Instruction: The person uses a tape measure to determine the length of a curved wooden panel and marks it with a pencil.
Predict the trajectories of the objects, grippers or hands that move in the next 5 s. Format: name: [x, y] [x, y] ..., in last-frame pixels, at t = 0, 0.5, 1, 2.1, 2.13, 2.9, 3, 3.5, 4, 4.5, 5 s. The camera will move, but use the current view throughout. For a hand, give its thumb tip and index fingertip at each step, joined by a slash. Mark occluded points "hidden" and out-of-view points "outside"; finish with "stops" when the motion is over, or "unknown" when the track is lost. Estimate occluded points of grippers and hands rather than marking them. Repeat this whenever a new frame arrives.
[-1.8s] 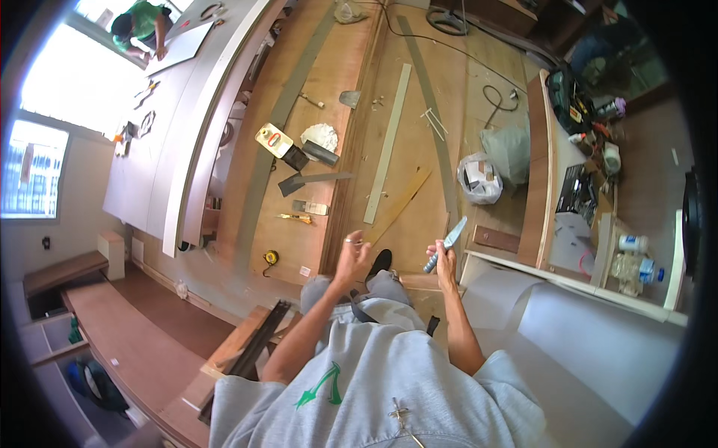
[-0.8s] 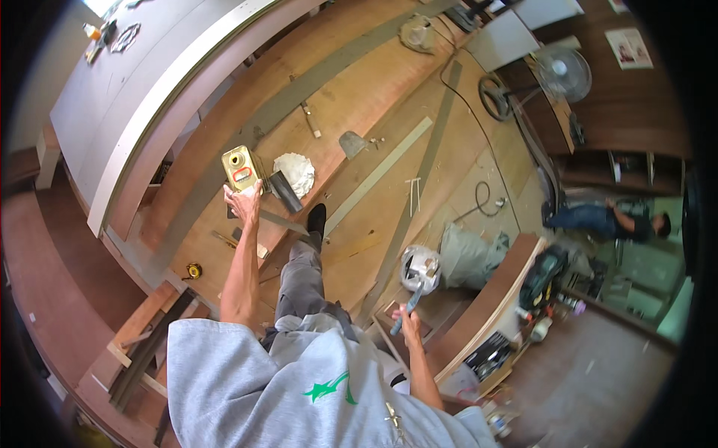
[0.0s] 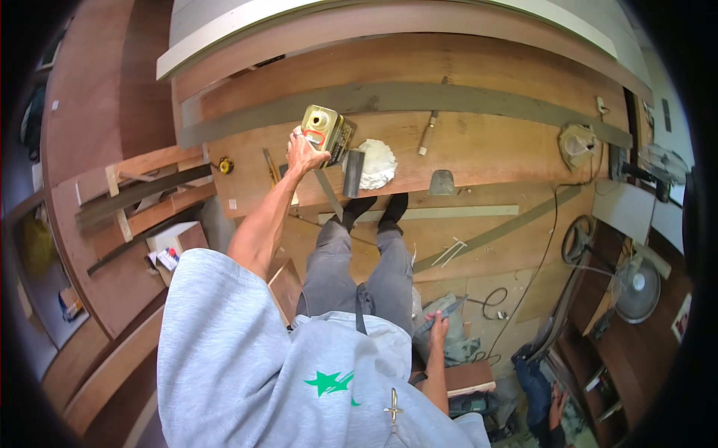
black and yellow adhesive can: [325, 133] [289, 226] [252, 244] [230, 196] stops
knife with gray handle: [440, 317] [474, 274] [447, 251] [401, 156] stops
long gray laminate strip: [409, 96] [409, 96] [409, 96] [383, 85] [382, 81] [375, 90] stops
black-handled scissors: hidden [319, 115] [319, 115] [319, 115] [319, 115] [320, 128] [323, 146] [330, 154] stops
stubby blue screwdriver: hidden hidden hidden [347, 103] [347, 103] [347, 103] [347, 103] [355, 121] [369, 157] stops
wooden-handled chisel: [427, 132] [427, 132] [427, 132] [427, 132] [427, 132] [427, 132] [427, 132] [427, 132] [427, 132] [454, 136] hidden
left hand: [327, 155]/[301, 129] [289, 246]/[261, 225] [251, 261]/[225, 244] [233, 210]/[207, 205] [233, 210]/[207, 205] [232, 212]/[207, 206] [230, 214]/[205, 209] [229, 212]/[206, 205] [223, 211]/[203, 205] [231, 215]/[207, 207] [228, 211]/[210, 204]
right hand: [440, 311]/[437, 310] [469, 271]/[466, 272] [443, 253]/[445, 256] [390, 91]/[392, 93] [390, 90]/[392, 91] [323, 139]/[326, 133] [332, 146]/[336, 139] [370, 133]/[373, 135] [440, 129]/[455, 130] [456, 152]/[461, 144] [440, 102]/[439, 105]

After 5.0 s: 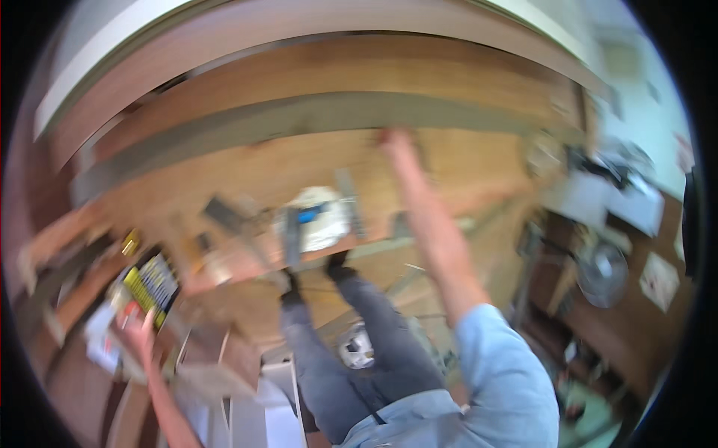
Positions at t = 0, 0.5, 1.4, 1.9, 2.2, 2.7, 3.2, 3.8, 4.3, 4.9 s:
long gray laminate strip: [309, 113] [326, 102] [334, 137] [325, 132] stops
stubby blue screwdriver: [309, 214] [309, 214] [309, 214] [309, 214] [309, 214] [309, 214] [340, 217] stops
yellow and black tape measure: [130, 242] [130, 242] [130, 242] [130, 242] [130, 242] [130, 242] [130, 242] [130, 242] [134, 238] [96, 250]
left hand: [149, 313]/[126, 306] [142, 311]/[118, 304] [142, 311]/[118, 305] [155, 313]/[123, 309] [155, 306]/[125, 302] [154, 304]/[124, 300] [155, 305]/[120, 305] [120, 257]/[114, 248] [141, 238]/[132, 231] [100, 251]/[95, 237]
right hand: [387, 118]/[384, 122] [409, 105]/[409, 108] [422, 132]/[423, 137] [399, 184]/[402, 175] [352, 213]/[352, 209] [260, 252]/[255, 239] [337, 236]/[340, 226] [378, 313]/[380, 305] [389, 342]/[391, 337] [219, 275]/[217, 248]

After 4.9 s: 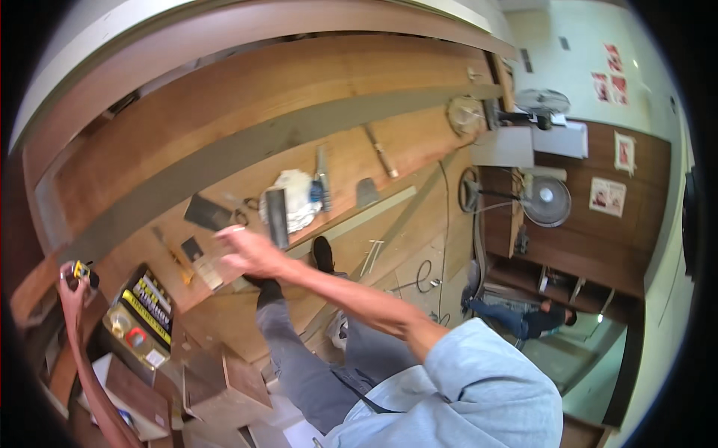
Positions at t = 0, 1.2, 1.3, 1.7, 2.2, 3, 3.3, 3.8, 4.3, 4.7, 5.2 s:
yellow and black tape measure: [80, 274] [488, 219] [499, 220] [455, 213] [408, 190] [398, 210] [404, 212] [424, 227] [490, 179] [545, 164] [517, 153]
left hand: [83, 279]/[75, 264] [201, 220]/[195, 218] [144, 256]/[140, 253] [333, 255]/[321, 258] [376, 275]/[360, 273] [333, 304]/[319, 301] [339, 279]/[327, 276] [393, 233]/[393, 233] [411, 180]/[408, 182] [324, 174]/[325, 177] [254, 177]/[256, 172]
right hand: [227, 261]/[220, 235] [466, 237]/[455, 220] [475, 236]/[466, 223] [460, 225]/[451, 213] [417, 206]/[401, 191] [392, 236]/[377, 221] [400, 234]/[385, 220] [435, 246]/[416, 228] [490, 188]/[474, 171] [529, 171]/[522, 162] [504, 163]/[495, 150]

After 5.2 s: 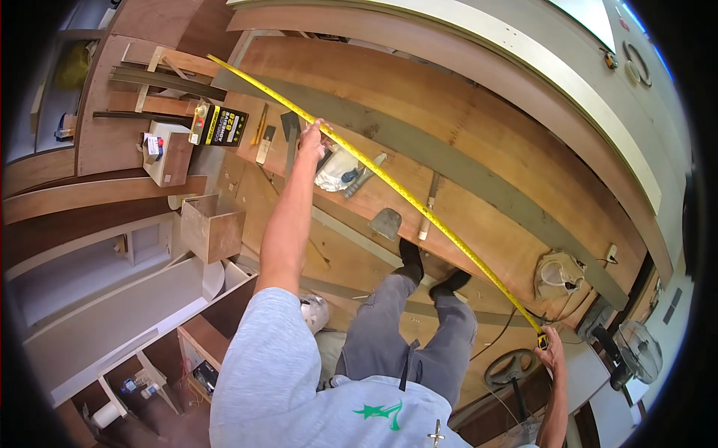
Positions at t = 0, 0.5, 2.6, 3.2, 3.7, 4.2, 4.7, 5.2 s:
yellow and black tape measure: [543, 339] [552, 313] [562, 272] [571, 264] [564, 242] [561, 240] [562, 242] [601, 276]
left hand: [317, 120]/[322, 120] [337, 130]/[340, 129] [361, 129]/[358, 127] [373, 137]/[368, 136] [480, 174]/[480, 165] [537, 212]/[539, 203] [534, 212]/[535, 209] [534, 212]/[534, 209]
right hand: [535, 351]/[544, 329] [547, 333]/[555, 314] [558, 292]/[563, 273] [567, 270]/[570, 254] [558, 249]/[558, 231] [556, 246]/[557, 230] [559, 250]/[563, 234] [590, 280]/[597, 265]

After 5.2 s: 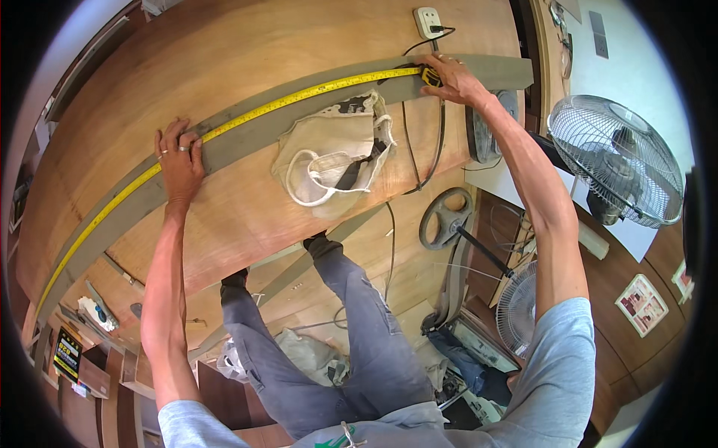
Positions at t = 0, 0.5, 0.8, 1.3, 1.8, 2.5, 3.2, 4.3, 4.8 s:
yellow and black tape measure: [432, 76] [429, 87] [423, 79] [413, 71] [408, 77] [386, 75] [376, 75] [186, 224] [157, 299]
right hand: [423, 90]/[416, 60] [423, 94]/[421, 66] [418, 87]/[418, 59] [416, 83]/[412, 56] [422, 81]/[412, 56] [397, 77]/[380, 65] [372, 81]/[369, 59] [172, 217]/[180, 202] [144, 290]/[147, 269]

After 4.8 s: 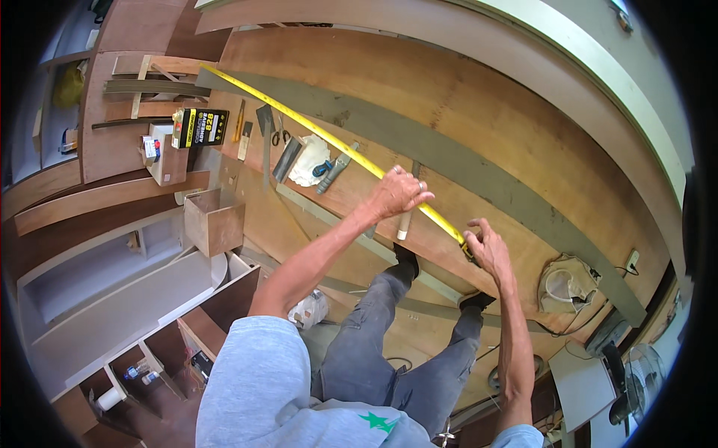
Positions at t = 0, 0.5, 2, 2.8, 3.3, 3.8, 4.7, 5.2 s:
yellow and black tape measure: [470, 249] [435, 258] [411, 327] [410, 325] [418, 313] [454, 338] [482, 315] [442, 293]
beige cloth bag: [568, 283] [568, 283] [560, 276] [625, 204] stops
black table fan: [639, 383] [639, 383] [639, 383] [639, 383] [639, 383] [640, 387] [482, 437] [452, 422]
left hand: [431, 197]/[418, 193] [392, 217]/[391, 205] [420, 320]/[417, 312] [418, 321]/[417, 313] [435, 307]/[434, 303] [469, 334]/[465, 327] [503, 317]/[495, 306] [464, 298]/[457, 283]
right hand: [470, 235]/[474, 226] [435, 256]/[450, 243] [570, 293]/[576, 292] [569, 275]/[577, 271] unknown

